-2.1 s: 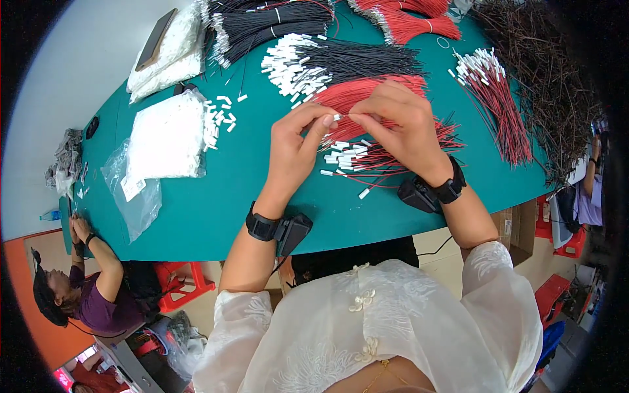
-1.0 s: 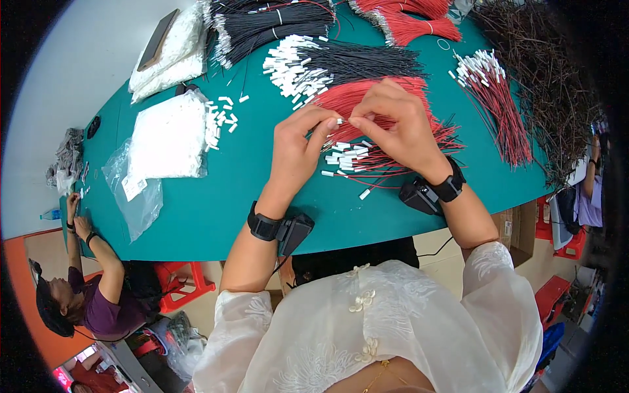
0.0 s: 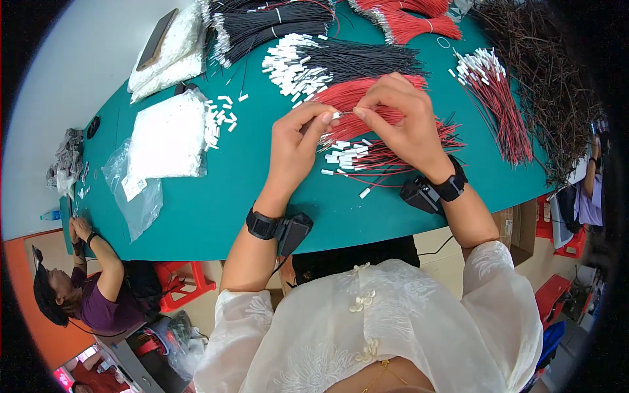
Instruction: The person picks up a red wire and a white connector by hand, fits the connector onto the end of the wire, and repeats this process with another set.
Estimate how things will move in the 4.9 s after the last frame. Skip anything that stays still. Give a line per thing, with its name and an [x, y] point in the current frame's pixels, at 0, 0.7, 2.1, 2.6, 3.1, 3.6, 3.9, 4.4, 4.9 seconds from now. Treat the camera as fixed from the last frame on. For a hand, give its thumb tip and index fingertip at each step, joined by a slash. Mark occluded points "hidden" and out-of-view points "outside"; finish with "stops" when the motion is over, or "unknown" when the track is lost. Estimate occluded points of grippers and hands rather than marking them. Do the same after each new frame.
white connector with black lead: [336, 116] [340, 119] [366, 144] stops
red wire: [349, 113] [347, 117] [389, 155] hidden hidden hidden hidden hidden hidden
white connector with black lead: [296, 104] [296, 104] hidden [291, 106] [297, 107] [322, 107] [320, 106] [327, 109] [333, 114]
left hand: [328, 113]/[335, 113] [334, 118]/[339, 118] [307, 104]/[306, 100] [303, 101]/[300, 98] [313, 104]/[310, 99] [321, 111]/[323, 102] [318, 110]/[321, 101] [322, 112]/[324, 104] [330, 117]/[332, 107]
right hand: [360, 111]/[368, 109] [355, 115]/[357, 111] [379, 131]/[377, 122] [354, 129]/[352, 119] [354, 111]/[353, 105] [360, 106]/[358, 98] [359, 110]/[356, 102] stops

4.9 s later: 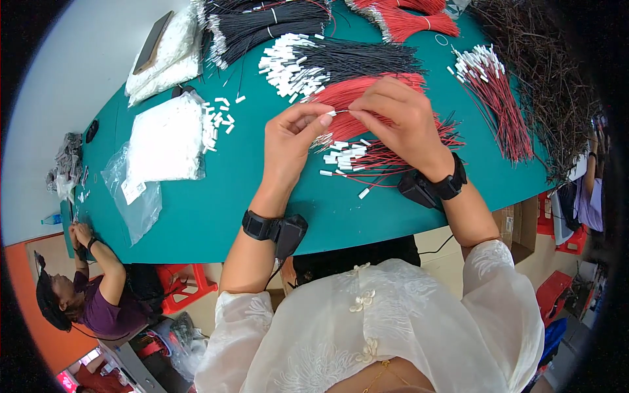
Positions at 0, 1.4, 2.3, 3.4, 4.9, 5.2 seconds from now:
white connector with black lead: [331, 114] [358, 147] hidden hidden hidden hidden
red wire: [344, 111] [383, 157] hidden hidden hidden hidden
white connector with black lead: [293, 98] hidden [284, 94] [328, 111] [319, 105] [309, 103]
left hand: [328, 117]/[330, 107] [301, 107]/[296, 98] [291, 104]/[282, 90] [324, 115]/[325, 107] [316, 114]/[316, 101] [307, 108]/[309, 98]
right hand: [359, 114]/[356, 105] [372, 143]/[374, 133] [348, 118]/[349, 109] [358, 111]/[357, 102] stops

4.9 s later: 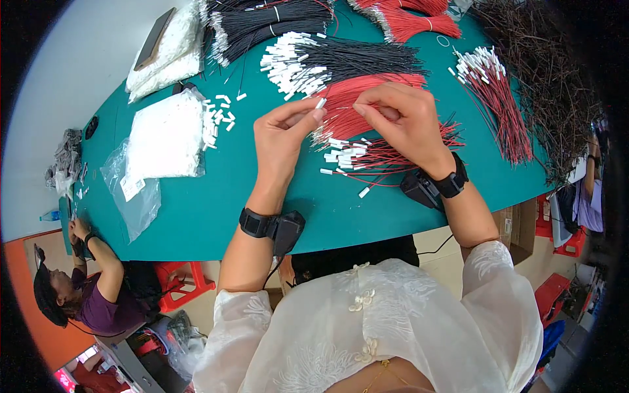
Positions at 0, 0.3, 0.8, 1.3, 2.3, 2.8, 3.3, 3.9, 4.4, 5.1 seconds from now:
white connector with black lead: [320, 103] [311, 102] [321, 109] [329, 111] [330, 112] [333, 115] [335, 119] [320, 102] [335, 142] hidden
left hand: [318, 112]/[318, 99] [309, 106]/[311, 97] [321, 113]/[321, 103] [324, 117]/[321, 107] [327, 117]/[322, 107] [332, 120]/[326, 110] [335, 124]/[329, 113] [310, 103]/[305, 95] [308, 100]/[305, 88] [308, 101]/[313, 98]

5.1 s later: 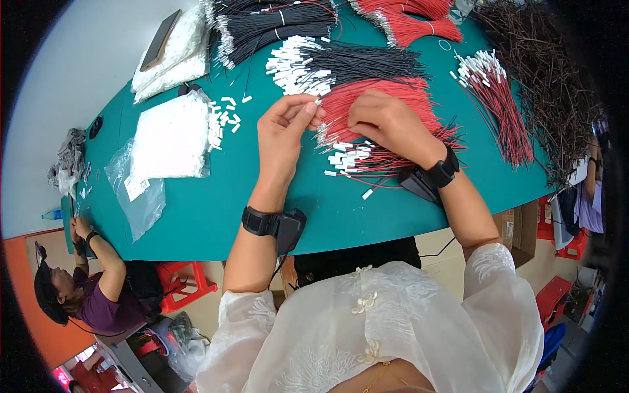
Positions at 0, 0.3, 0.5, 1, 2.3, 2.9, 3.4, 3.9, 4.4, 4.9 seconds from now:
white connector with black lead: [317, 101] [313, 107] [317, 111] [319, 112] [329, 118] [333, 121] [335, 124] [342, 108] [342, 146] hidden
red wire: [347, 129] [346, 119] [348, 111] [346, 114] [348, 116] [346, 119] [343, 121] [363, 110] hidden hidden
left hand: [312, 105]/[317, 102] [315, 111]/[314, 101] [321, 116]/[320, 106] [323, 115]/[321, 104] [332, 123]/[329, 112] [336, 125]/[334, 116] [339, 126]/[337, 117] [307, 107]/[305, 98] [308, 107]/[307, 98] [309, 104]/[316, 102]
right hand: [358, 130]/[355, 122] [361, 121]/[360, 114] [362, 114]/[360, 106] [362, 113]/[359, 106] [361, 114]/[365, 111] [353, 120]/[358, 117] [350, 122]/[353, 119] [371, 122]/[371, 108] [355, 133]/[359, 120] [354, 117]/[355, 114]

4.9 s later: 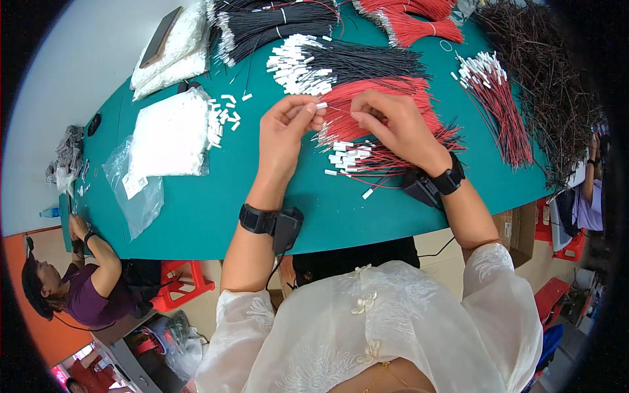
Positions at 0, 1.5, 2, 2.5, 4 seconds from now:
white connector with black lead: [321, 105] [333, 115] [334, 115] [334, 115] [343, 125]
red wire: [346, 112] [350, 112] [352, 110] [350, 116] [351, 125]
left hand: [312, 102]/[318, 101] [321, 112]/[333, 108] [322, 113]/[334, 109] [322, 112]/[333, 109] [337, 121]/[344, 117]

